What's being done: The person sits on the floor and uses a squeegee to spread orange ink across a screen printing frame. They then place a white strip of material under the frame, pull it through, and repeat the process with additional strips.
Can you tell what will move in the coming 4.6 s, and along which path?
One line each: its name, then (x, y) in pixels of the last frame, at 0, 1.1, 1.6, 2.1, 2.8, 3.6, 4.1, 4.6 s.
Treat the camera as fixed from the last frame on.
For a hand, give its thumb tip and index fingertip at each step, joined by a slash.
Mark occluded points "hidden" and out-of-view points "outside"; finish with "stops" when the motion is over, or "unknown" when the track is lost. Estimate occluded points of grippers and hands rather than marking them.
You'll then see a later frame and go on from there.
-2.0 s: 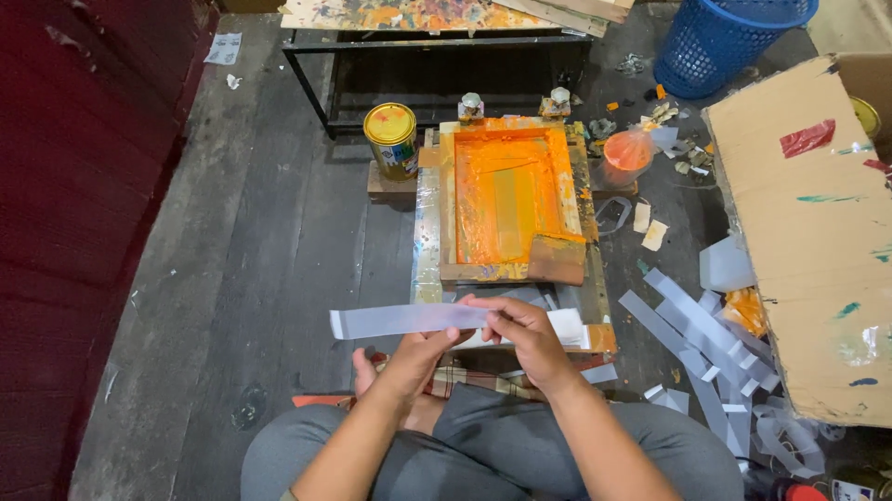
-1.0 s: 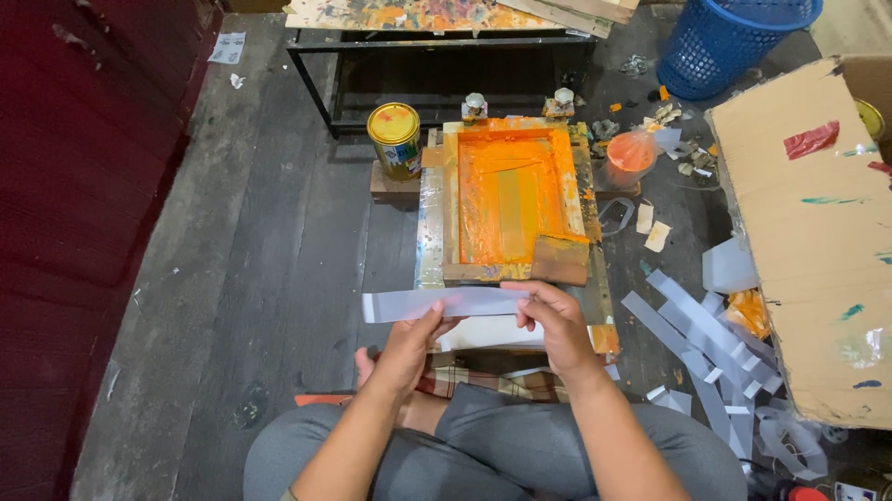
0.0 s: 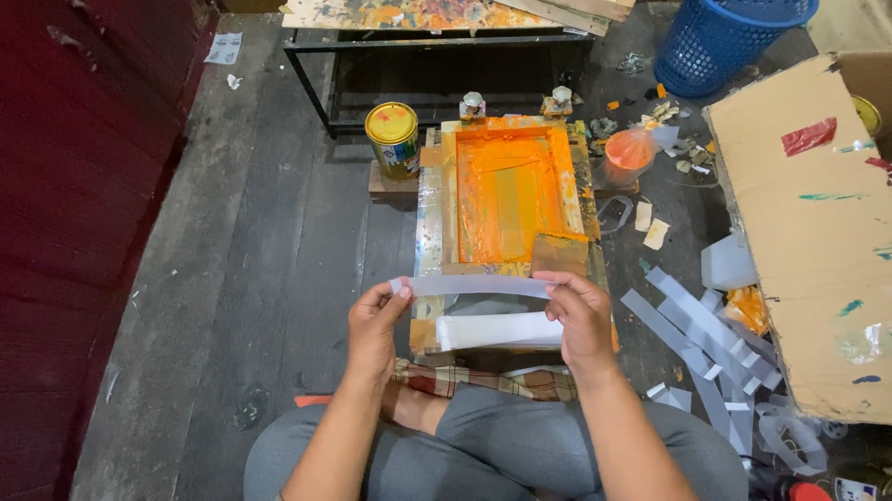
translucent white strip: (474, 285) (480, 283) (480, 283) (483, 280) (525, 318) (519, 318) (478, 308) (450, 297)
left hand: (409, 290)/(406, 282) (389, 297)/(403, 287) (408, 290)/(400, 278) (410, 290)/(395, 291) (455, 320)/(436, 303) (448, 314)/(431, 296) (409, 301)/(393, 289) (383, 292)/(365, 282)
right hand: (550, 288)/(539, 272) (562, 289)/(544, 279) (562, 280)/(542, 271) (540, 294)/(526, 287) (478, 328)/(464, 302) (490, 314)/(474, 298) (503, 306)/(489, 288) (516, 294)/(502, 277)

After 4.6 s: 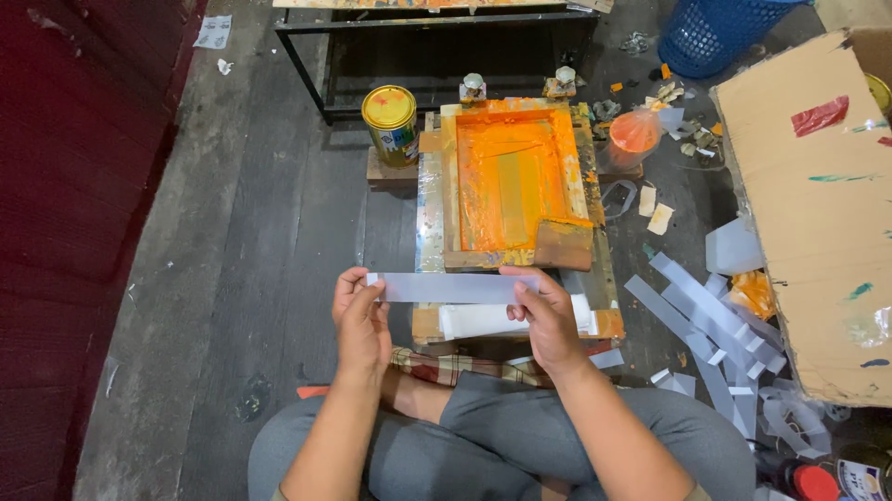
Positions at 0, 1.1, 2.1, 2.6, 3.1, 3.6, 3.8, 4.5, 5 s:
translucent white strip: (452, 288) (403, 313) (452, 303) (480, 280) (459, 272) (401, 258) (374, 246) (366, 244) (373, 262)
left hand: (383, 284)/(364, 274) (473, 320)/(489, 296) (454, 296)/(452, 313) (421, 276)/(440, 278) (391, 278)/(394, 275) (349, 268)/(344, 256) (347, 274)/(344, 270) (361, 296)/(363, 292) (359, 295)/(367, 294)
right hand: (519, 284)/(505, 267) (490, 322)/(466, 298) (532, 304)/(509, 281) (558, 283)/(543, 268) (526, 288)/(519, 271) (476, 266)/(468, 265) (405, 234)/(407, 233) (367, 196)/(361, 188) (371, 231)/(368, 218)

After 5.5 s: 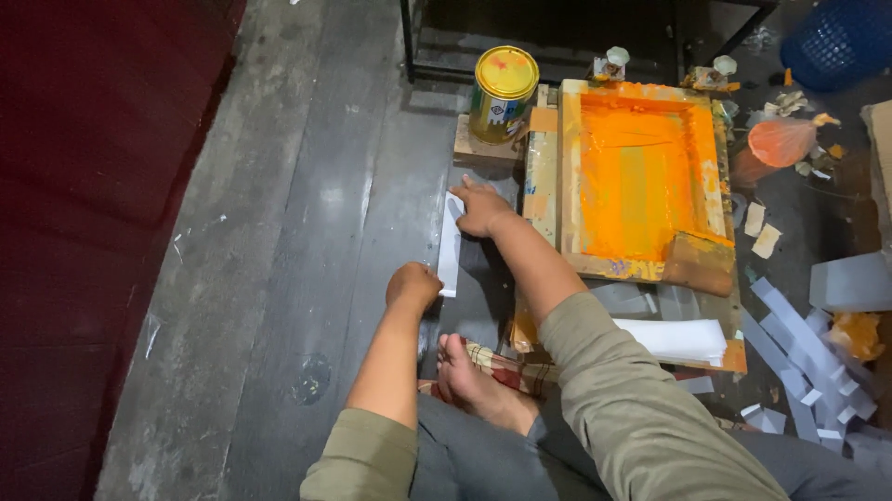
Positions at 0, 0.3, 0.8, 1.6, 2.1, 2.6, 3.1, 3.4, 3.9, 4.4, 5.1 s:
stack of white strips: (652, 341) (652, 341) (652, 341) (650, 349) (636, 341) (629, 338) (626, 338) (630, 338) (630, 340) (626, 339) (621, 337)
left hand: (435, 279)/(434, 281) (436, 252)/(410, 250) (481, 254)/(424, 211) (612, 381)/(623, 320) (590, 355)/(592, 320) (586, 354)/(595, 314) (577, 350)/(584, 313) (587, 356)/(596, 311) (587, 358)/(592, 319) (590, 355)/(591, 317) (588, 354)/(587, 313)
right hand: (459, 220)/(452, 190) (452, 210)/(453, 172) (609, 354)/(619, 277) (688, 393)/(684, 318) (682, 366)/(676, 321) (680, 358)/(673, 322) (682, 360)/(678, 328) (681, 360)/(678, 321) (686, 361)/(673, 324) (684, 361)/(667, 330) (673, 365)/(668, 334)

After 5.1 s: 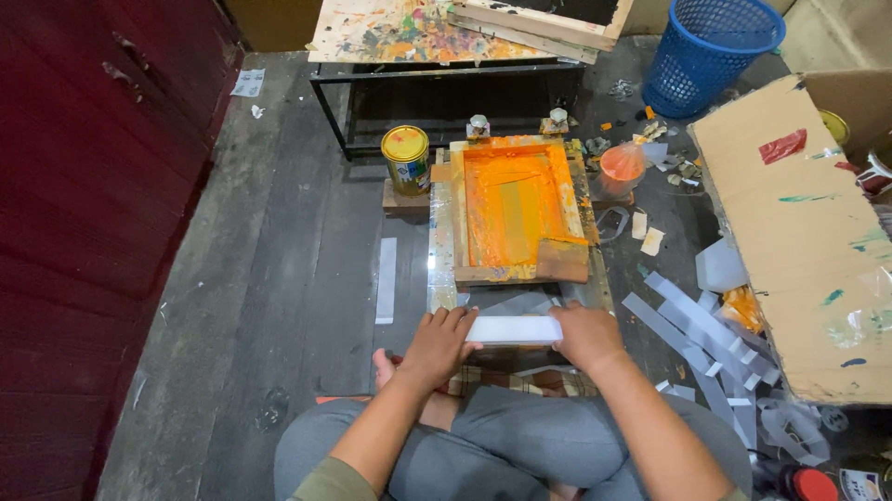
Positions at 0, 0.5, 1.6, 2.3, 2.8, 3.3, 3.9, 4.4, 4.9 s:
left hand: (478, 344)/(476, 311) (473, 344)/(473, 314) (473, 344)/(473, 316) (486, 346)/(478, 312) (484, 341)/(479, 314) (490, 342)/(486, 311) (479, 325)/(477, 298) (435, 302)/(426, 284) (444, 301)/(438, 290)
right hand: (556, 346)/(552, 322) (557, 343)/(552, 318) (555, 345)/(559, 321) (544, 346)/(544, 311) (544, 343)/(542, 316) (541, 345)/(540, 314) (557, 326)/(558, 284) (570, 297)/(577, 279) (565, 291)/(571, 273)

